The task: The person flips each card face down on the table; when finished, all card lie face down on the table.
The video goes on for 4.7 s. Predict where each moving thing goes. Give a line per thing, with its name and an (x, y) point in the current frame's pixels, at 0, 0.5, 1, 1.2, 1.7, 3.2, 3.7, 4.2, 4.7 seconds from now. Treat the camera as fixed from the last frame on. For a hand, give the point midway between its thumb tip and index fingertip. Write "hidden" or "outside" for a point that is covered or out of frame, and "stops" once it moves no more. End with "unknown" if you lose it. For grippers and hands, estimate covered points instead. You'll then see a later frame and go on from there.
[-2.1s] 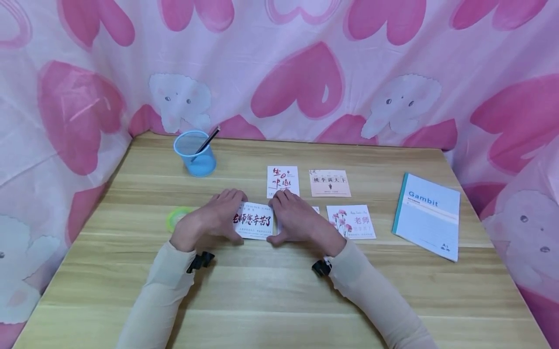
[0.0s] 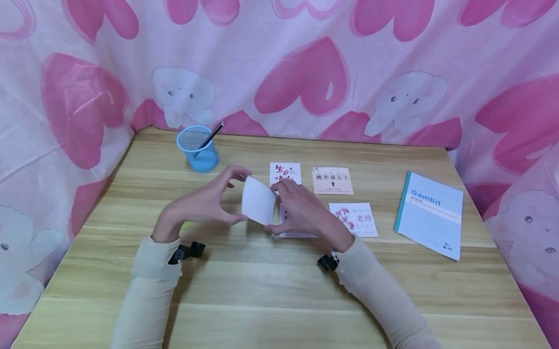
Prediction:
wide white card with a line of red calligraphy: (259, 202) (252, 215) stops
white card with plum blossoms: (302, 221) (302, 221) (302, 221) (302, 221) (302, 221) (304, 216) (303, 212) (306, 203) (309, 201)
left hand: (248, 198) (236, 216) (232, 216) (232, 217) (258, 207) (304, 220) (305, 215) (307, 197) (304, 195)
right hand: (269, 211) (265, 218) (269, 219) (269, 219) (306, 204) (312, 219) (312, 214) (308, 208) (313, 209)

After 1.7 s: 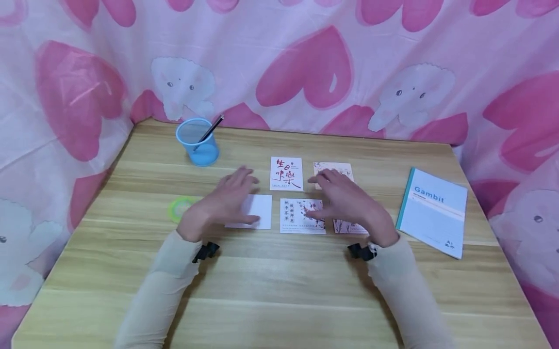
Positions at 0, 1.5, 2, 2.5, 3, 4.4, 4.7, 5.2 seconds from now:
white card with plum blossoms: (302, 216) (305, 212) (304, 209) (307, 200) (310, 197) (304, 214) stops
left hand: (258, 203) (305, 216) (305, 211) (308, 194) (306, 192) (288, 215) (287, 214) (285, 202)
right hand: (307, 201) (313, 215) (313, 211) (309, 205) (314, 206) (319, 217) (319, 217) (316, 212)

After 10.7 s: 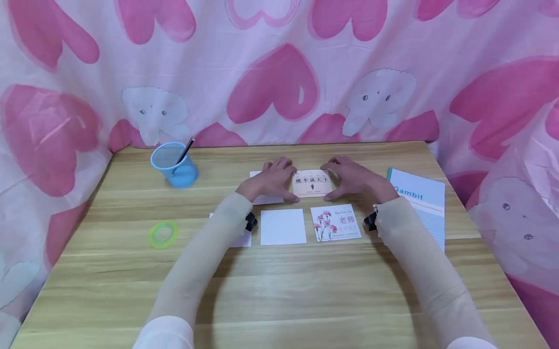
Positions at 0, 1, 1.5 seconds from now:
peach card with dark lettering: (312, 183) (317, 179) (323, 159)
left hand: (299, 185) (317, 181) (328, 156)
right hand: (324, 184) (319, 179) (315, 172)

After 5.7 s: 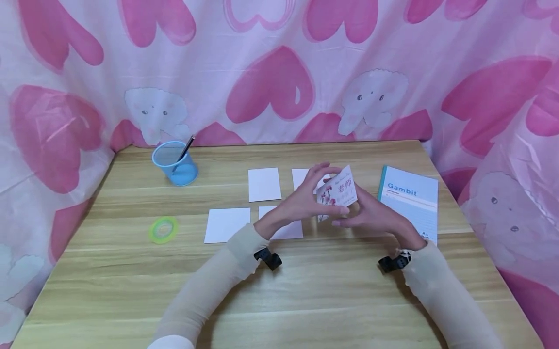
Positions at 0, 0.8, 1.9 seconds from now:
card with pink carnations: (337, 192) (331, 200) (332, 217)
left hand: (345, 191) (334, 197) (319, 219)
right hand: (334, 202) (335, 207) (343, 218)

